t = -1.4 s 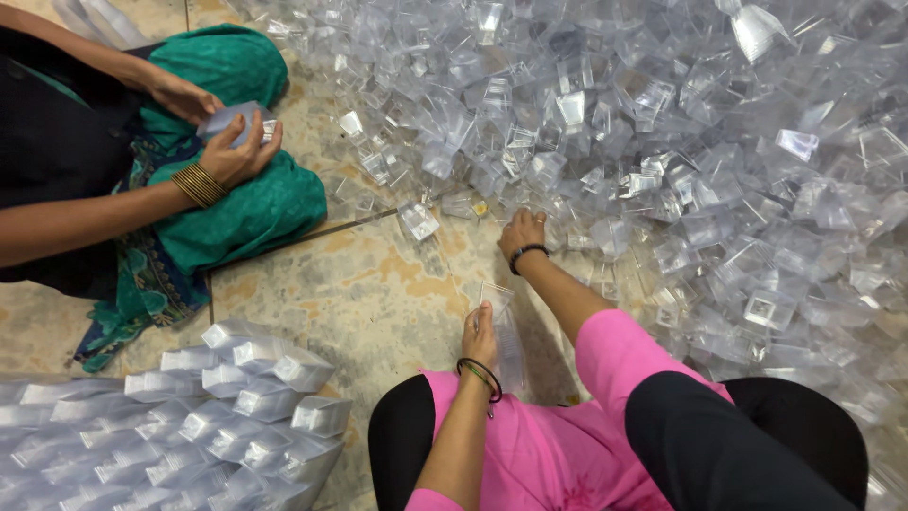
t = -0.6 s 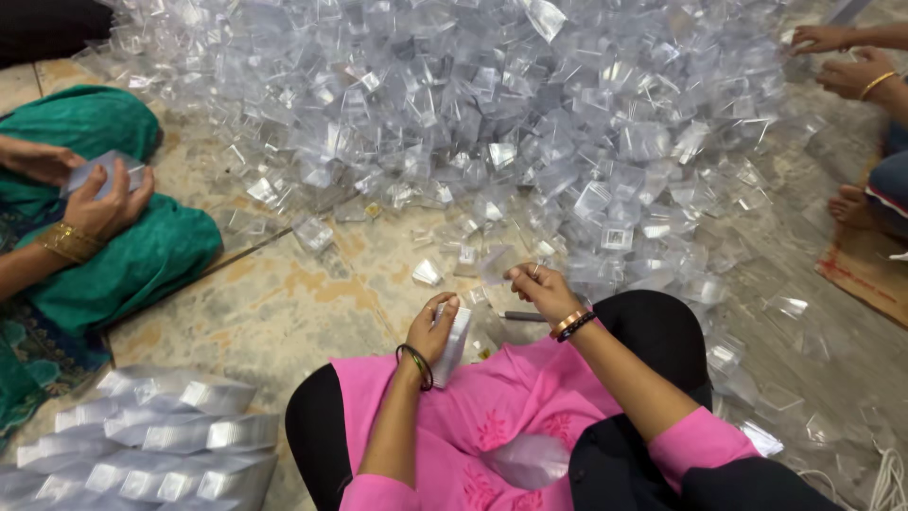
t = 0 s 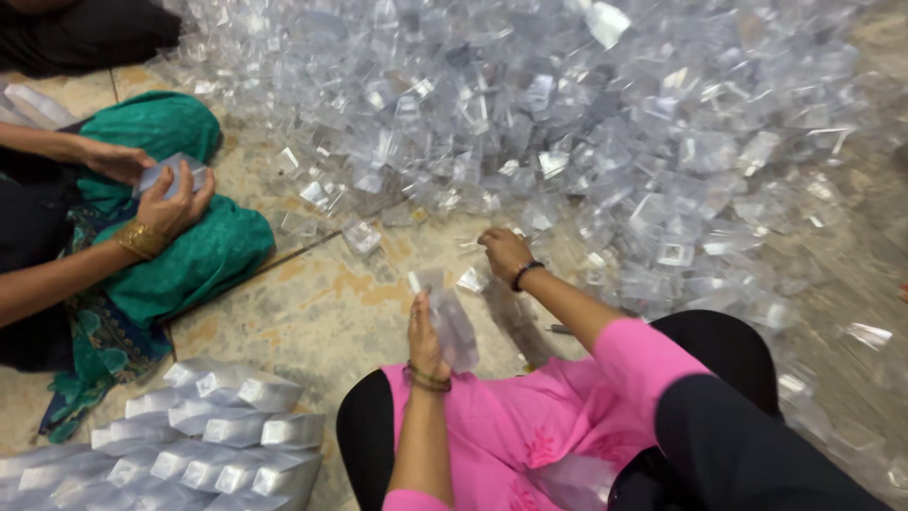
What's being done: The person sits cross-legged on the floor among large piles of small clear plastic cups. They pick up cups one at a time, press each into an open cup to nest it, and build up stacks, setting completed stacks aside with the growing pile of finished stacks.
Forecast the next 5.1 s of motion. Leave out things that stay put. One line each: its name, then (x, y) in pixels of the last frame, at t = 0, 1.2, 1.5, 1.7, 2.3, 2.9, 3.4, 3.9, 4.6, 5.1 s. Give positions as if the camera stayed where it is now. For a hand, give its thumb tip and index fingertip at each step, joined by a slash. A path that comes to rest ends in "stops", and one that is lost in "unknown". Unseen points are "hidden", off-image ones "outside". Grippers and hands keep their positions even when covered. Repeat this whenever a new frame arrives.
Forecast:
stack of clear plastic cups: (448, 321) (554, 384) (573, 437) (580, 441) (544, 398) (569, 394) (552, 398) (554, 395) (546, 414) (550, 418)
left hand: (420, 301)/(429, 287) (575, 403)/(544, 362) (550, 395)/(552, 368) (548, 395)/(558, 367) (497, 367)/(524, 336) (506, 369)/(541, 339) (487, 376)/(527, 348) (487, 393)/(506, 353) (476, 383)/(496, 360) (492, 397)/(539, 373)
right hand: (484, 243)/(475, 235) (591, 385)/(575, 347) (619, 393)/(604, 357) (620, 410)/(602, 374) (588, 420)/(575, 368) (591, 471)/(613, 404) (581, 469)/(596, 414) (586, 450)/(586, 401) (584, 478)/(605, 425) (581, 485)/(588, 477)

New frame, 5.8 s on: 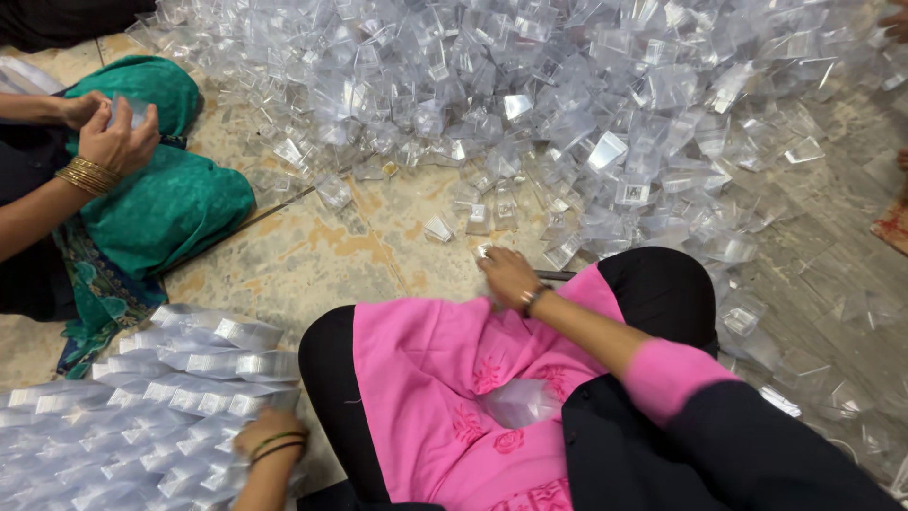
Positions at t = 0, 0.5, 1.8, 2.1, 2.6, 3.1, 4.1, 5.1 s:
stack of clear plastic cups: hidden hidden hidden hidden (487, 259) (468, 290) (442, 279) (435, 267)
left hand: (311, 411)/(286, 403) (321, 352)/(304, 353) (450, 257)/(431, 248) (482, 246)/(464, 210) (487, 266)/(480, 242) (447, 285)/(469, 267) (438, 244)/(423, 233) (406, 237)/(433, 236)
right hand: (488, 280)/(479, 264) (493, 265)/(495, 247) (471, 219)/(472, 203) (532, 195)/(532, 194) (529, 251)/(504, 254) (485, 309)/(478, 291) (457, 232)/(456, 229) (469, 273)/(473, 253)

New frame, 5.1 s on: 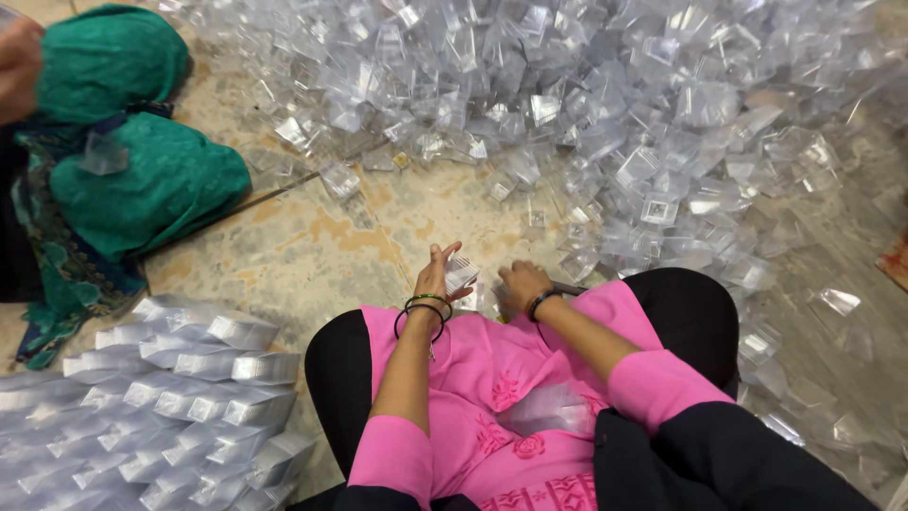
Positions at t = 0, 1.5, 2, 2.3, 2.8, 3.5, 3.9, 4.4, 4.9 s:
stack of clear plastic cups: (458, 277) (487, 324) (486, 324) (484, 285) (487, 302) stops
short stack of clear plastic cups: hidden hidden hidden hidden hidden (430, 234) (468, 244) (467, 244) (474, 271)
left hand: (433, 245)/(458, 244) (470, 301)/(502, 305) (460, 299)/(499, 302) (432, 265)/(436, 258) (476, 292)/(488, 279) (436, 217)/(423, 216) (463, 226)/(465, 216) (444, 214)/(471, 216) (452, 246)/(482, 251)
right hand: (494, 286)/(499, 264) (513, 353)/(506, 316) (508, 347)/(499, 320) (498, 303)/(499, 295) (500, 257)/(495, 244) (484, 182)/(485, 172) (472, 214)/(464, 214) (496, 218)/(491, 215) (503, 281)/(499, 254)

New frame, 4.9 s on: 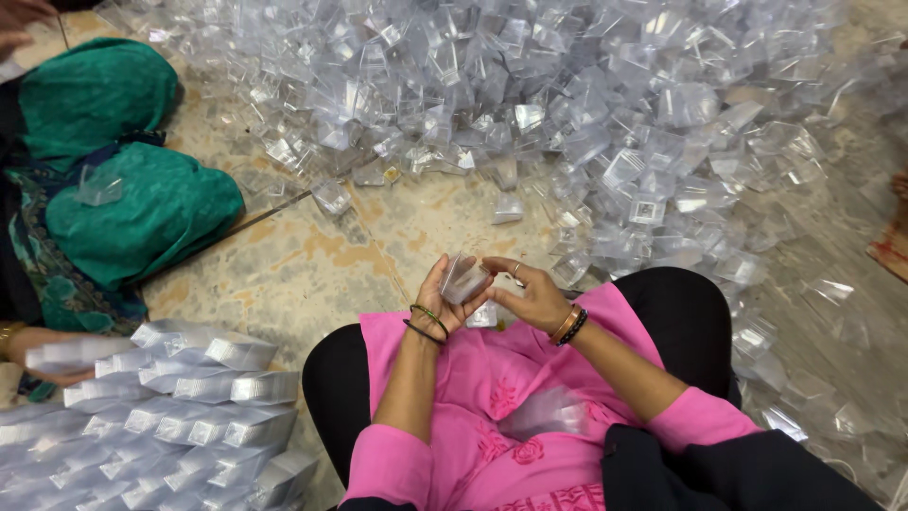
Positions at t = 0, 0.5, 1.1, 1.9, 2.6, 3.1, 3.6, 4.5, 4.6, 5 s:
short stack of clear plastic cups: (464, 281) (487, 335) hidden hidden hidden hidden hidden hidden hidden hidden
short stack of clear plastic cups: hidden hidden hidden (447, 254) (477, 270) (478, 305) (500, 352) (507, 362) stops
left hand: (441, 257)/(472, 261) (468, 305)/(485, 293) (474, 287)/(464, 268) (438, 237)/(430, 233) (464, 245)/(482, 241) (456, 281)/(486, 280) (474, 319)/(502, 320) (510, 347)/(513, 328) (495, 335)/(511, 325) (475, 326)/(515, 329)
right hand: (492, 290)/(487, 263) (505, 341)/(494, 323) (487, 339)/(480, 329) (457, 226)/(452, 222) (482, 267)/(494, 272) (510, 313)/(503, 283) (528, 347)/(504, 331) (524, 389)/(516, 361) (525, 388)/(517, 346) (522, 385)/(512, 348)

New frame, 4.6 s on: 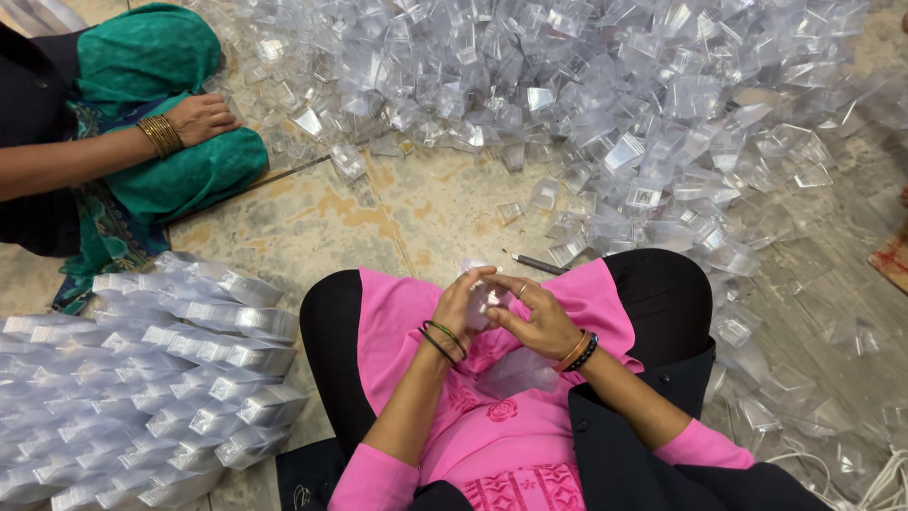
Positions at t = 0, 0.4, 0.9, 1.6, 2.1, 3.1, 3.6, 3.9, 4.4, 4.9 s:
stack of clear plastic cups: (471, 265) (471, 265) (471, 269) (455, 241) (458, 243) (469, 255) (474, 247) (465, 243) (490, 235) (492, 266)
clear plastic cup: hidden hidden hidden hidden hidden (512, 168) (484, 202) (473, 199) hidden hidden
left hand: (475, 274)/(493, 271) (459, 268)/(496, 277) (464, 287)/(466, 251) (440, 185)/(447, 188) (438, 191)/(456, 198) (468, 200)/(478, 210) (475, 202)/(481, 208) (469, 196)/(473, 203) (496, 229)/(483, 211) (498, 276)/(481, 252)
right hand: (493, 316)/(490, 279) (492, 315)/(487, 283) (479, 280)/(474, 269) (500, 189)/(501, 183) (532, 159)/(542, 155) (517, 167)/(512, 174) (518, 158)/(524, 154) (535, 126)/(534, 127) (523, 202)/(515, 198) (518, 277)/(510, 259)

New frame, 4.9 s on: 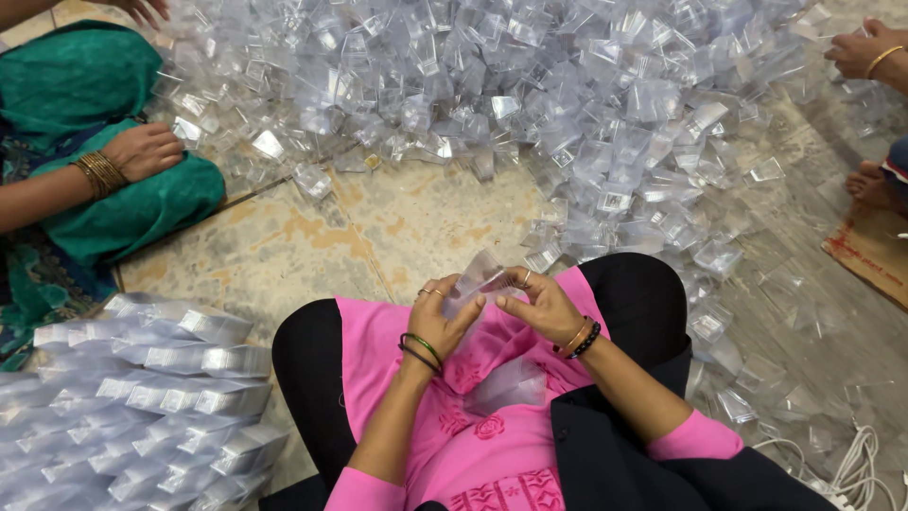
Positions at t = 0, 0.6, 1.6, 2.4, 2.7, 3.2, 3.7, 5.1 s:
stack of clear plastic cups: (471, 288) (481, 340) (440, 336) (401, 345) (332, 380) (250, 421) hidden hidden
left hand: (479, 301)/(460, 278) (472, 316)/(469, 282) (385, 310)/(441, 287) (350, 312)/(390, 292) (258, 383)/(241, 366) (313, 400)/(299, 380) (334, 434)/(324, 436) (447, 259)/(436, 248)
right hand: (499, 302)/(490, 283) (488, 319)/(479, 310) (459, 400)/(475, 332) (446, 406)/(455, 353) (470, 371)/(474, 327) (489, 355)/(487, 317) (577, 246)/(577, 242) (497, 257)/(498, 255)

